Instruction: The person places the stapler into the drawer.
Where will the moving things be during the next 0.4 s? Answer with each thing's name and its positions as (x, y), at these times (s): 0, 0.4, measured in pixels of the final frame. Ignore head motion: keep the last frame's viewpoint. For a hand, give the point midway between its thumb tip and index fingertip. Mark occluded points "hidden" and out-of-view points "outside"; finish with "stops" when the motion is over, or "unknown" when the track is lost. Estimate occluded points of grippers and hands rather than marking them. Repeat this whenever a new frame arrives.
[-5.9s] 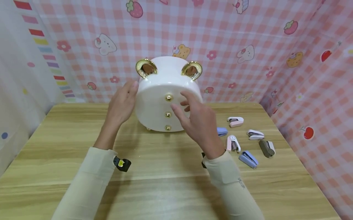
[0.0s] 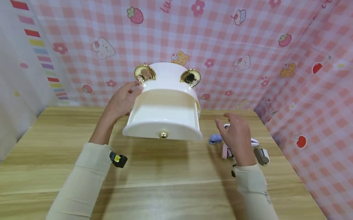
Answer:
right hand: (218, 117) (215, 124)

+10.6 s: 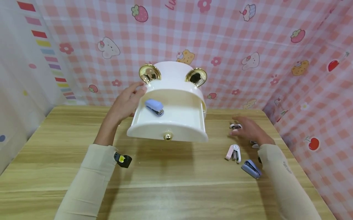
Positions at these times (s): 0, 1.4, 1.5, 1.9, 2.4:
pink and white mini stapler: (236, 127) (238, 124) (238, 124) (238, 122) (239, 114)
right hand: (227, 124) (229, 123) (229, 123) (229, 120) (229, 113)

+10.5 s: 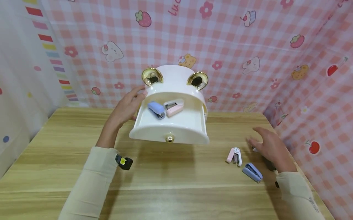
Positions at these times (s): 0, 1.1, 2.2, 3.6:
white mini stapler: (255, 149) (257, 145) (269, 129) (253, 106)
right hand: (246, 132) (247, 144) (260, 127) (244, 108)

